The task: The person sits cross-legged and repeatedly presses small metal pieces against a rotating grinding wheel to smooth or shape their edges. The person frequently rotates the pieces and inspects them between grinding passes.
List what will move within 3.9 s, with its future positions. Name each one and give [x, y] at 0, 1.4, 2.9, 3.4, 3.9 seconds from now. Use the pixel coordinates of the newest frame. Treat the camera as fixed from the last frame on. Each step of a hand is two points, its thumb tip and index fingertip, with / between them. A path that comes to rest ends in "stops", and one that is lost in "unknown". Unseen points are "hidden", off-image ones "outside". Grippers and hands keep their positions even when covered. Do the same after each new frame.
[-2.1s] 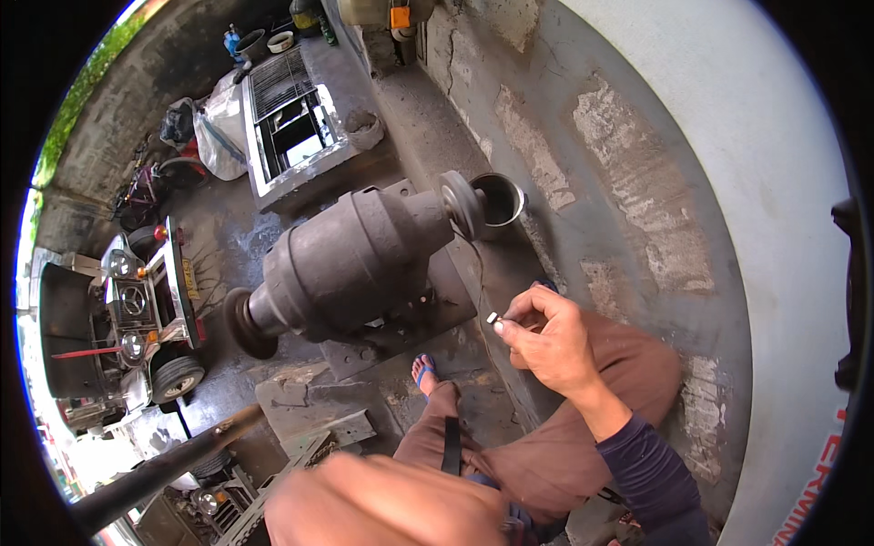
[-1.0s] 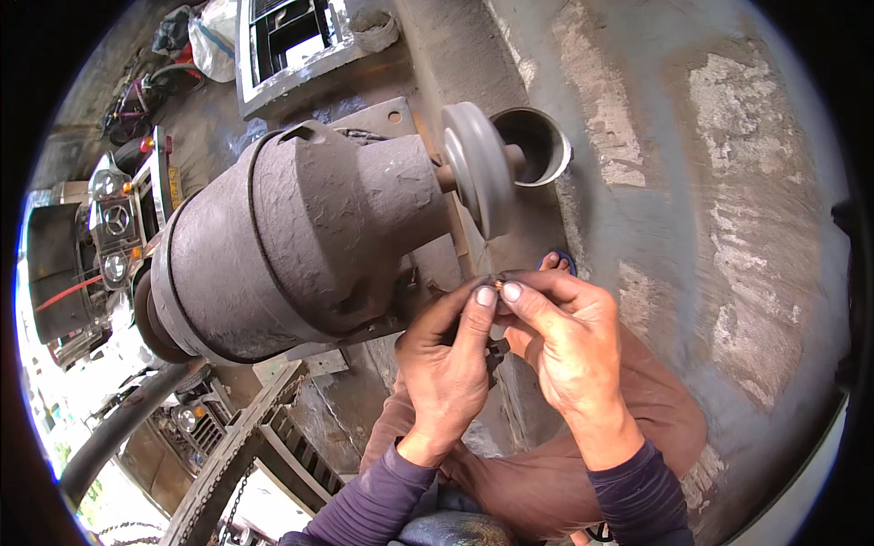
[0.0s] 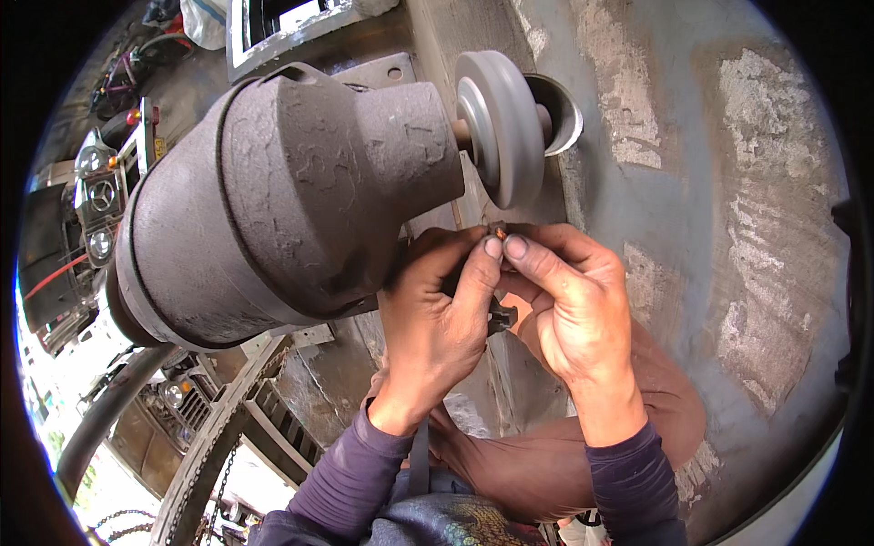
small carbon brush with copper wire: [498, 231] [508, 210] [496, 210] [497, 210] [506, 209]
black plastic brush holder: [500, 317] [510, 296] [506, 300] [506, 298] [511, 294]
left hand: [495, 248]/[489, 236] [502, 224]/[507, 221] [491, 225]/[496, 217] [495, 223]/[498, 214] [500, 223]/[502, 217]
right hand: [520, 243]/[509, 233] [535, 223]/[516, 210] [521, 219]/[505, 208] [520, 221]/[508, 202] [533, 219]/[514, 205]

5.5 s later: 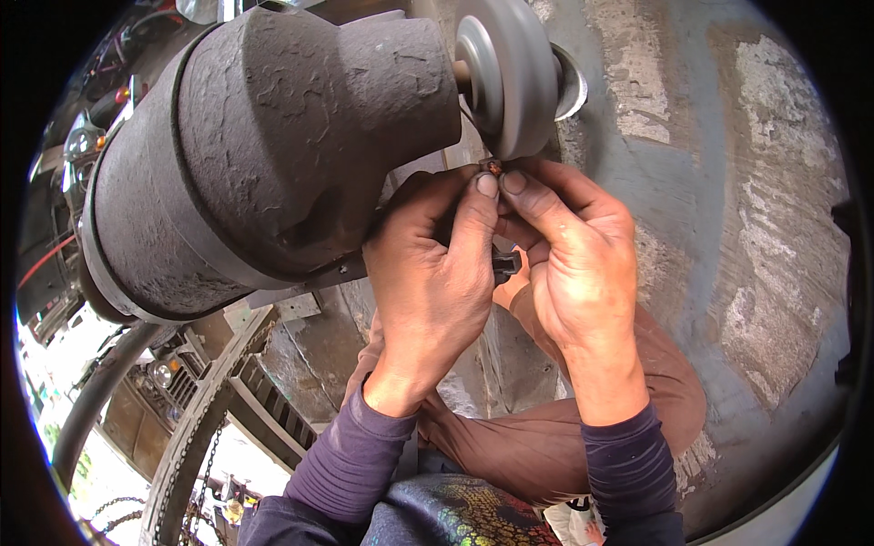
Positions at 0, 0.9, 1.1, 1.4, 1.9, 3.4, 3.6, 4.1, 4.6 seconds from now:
small carbon brush with copper wire: [493, 165] [512, 165] [510, 175] [522, 215] [506, 217] [510, 168] [509, 165] stops
black plastic brush holder: [504, 263] [511, 262] [504, 272] [484, 244] [466, 281] hidden hidden hidden hidden
left hand: [488, 182]/[493, 177] [502, 179]/[503, 172] [498, 188]/[502, 180] [465, 199]/[487, 182] [486, 227]/[490, 206] [499, 178]/[498, 179] [504, 176]/[502, 177] [499, 171]/[497, 173] [501, 168]/[497, 168]
right hand: [518, 180]/[504, 156] [530, 179]/[518, 173] [524, 191]/[520, 185] [538, 222]/[527, 220] [526, 228]/[518, 227] [528, 176]/[513, 172] [526, 174]/[512, 171] [526, 169]/[515, 167] [531, 167]/[513, 165]

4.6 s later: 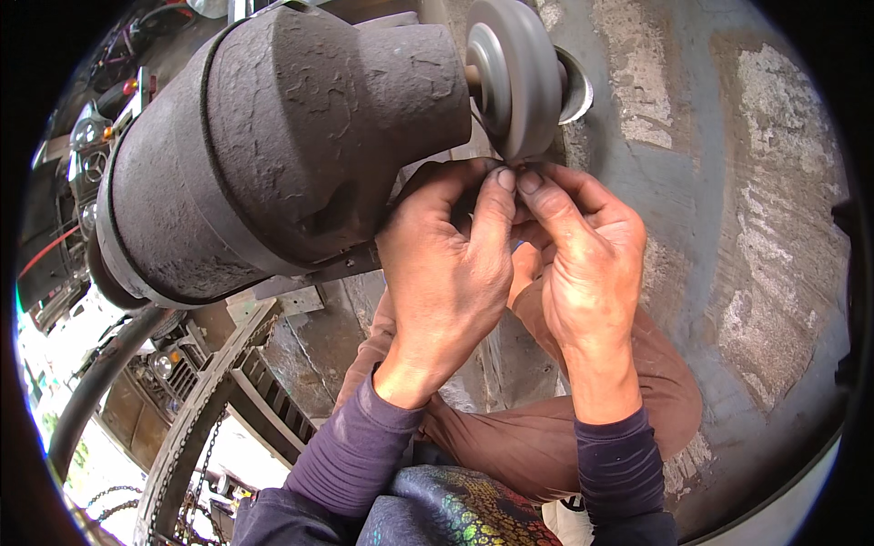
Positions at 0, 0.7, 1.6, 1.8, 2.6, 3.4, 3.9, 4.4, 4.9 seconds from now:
right hand: [534, 174]/[518, 171] [536, 178]/[519, 175] [517, 172]/[505, 171] [517, 180]/[507, 169] [531, 177]/[520, 165] [521, 172]/[507, 168] [524, 172]/[509, 167] stops

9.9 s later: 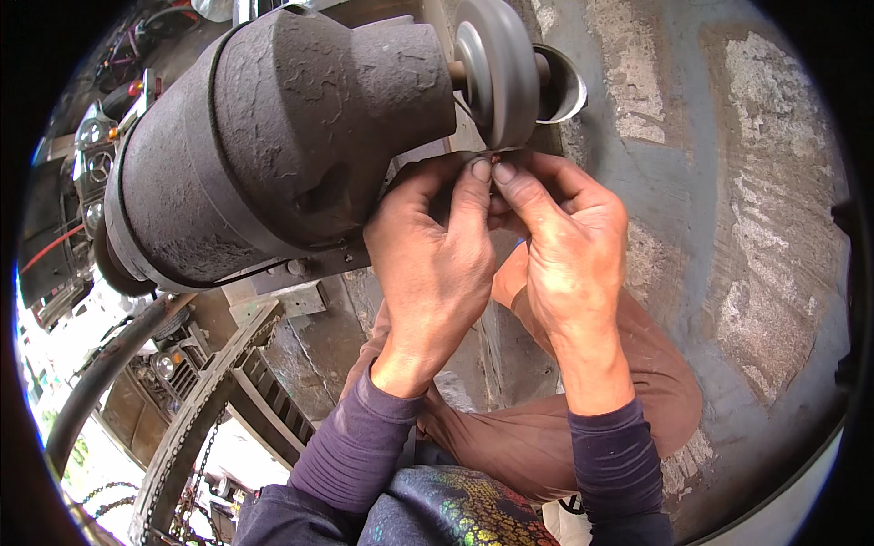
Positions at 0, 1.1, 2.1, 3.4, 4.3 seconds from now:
small carbon brush with copper wire: [490, 156] [503, 155] [487, 156] [496, 216] [480, 286]
left hand: [483, 162]/[490, 166] [490, 163]/[494, 164] [478, 166]/[485, 171] [467, 213]/[478, 231] [442, 266]/[458, 208]
right hand: [508, 162]/[496, 160] [518, 162]/[505, 160] [503, 164]/[491, 161] [511, 232]/[508, 220] [497, 306]/[503, 286]

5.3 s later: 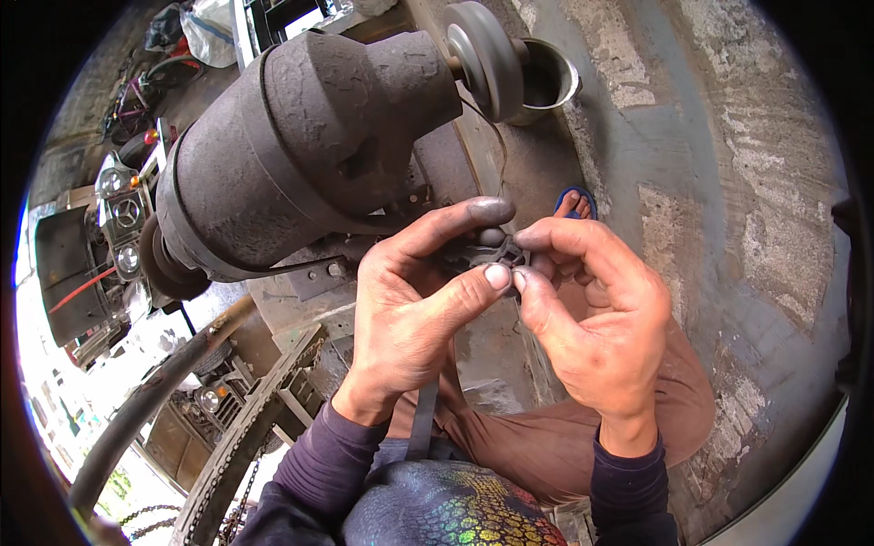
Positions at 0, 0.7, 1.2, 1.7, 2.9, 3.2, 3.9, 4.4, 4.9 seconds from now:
small carbon brush with copper wire: [512, 246] [501, 265] [510, 260] [496, 256] [510, 191] [512, 174] [515, 150] [514, 138] [514, 136]
black plastic brush holder: [497, 259] [490, 284] [492, 302] [490, 296] [487, 257] [492, 239] [473, 202] [473, 192] [473, 189]
left hand: [505, 276]/[497, 202] [471, 254]/[494, 210] [471, 256]/[504, 234] [480, 266]/[502, 226] [504, 202]/[505, 203] [505, 179]/[507, 180] [507, 157]/[508, 157] [508, 148]/[508, 151] [507, 144]/[511, 149]
right hand: [527, 280]/[529, 243] [527, 292]/[534, 275] [528, 256]/[529, 242] [517, 258]/[521, 246] [528, 190]/[518, 192] [528, 173]/[521, 170] [534, 158]/[521, 153] [535, 145]/[523, 141] [534, 143]/[522, 139]

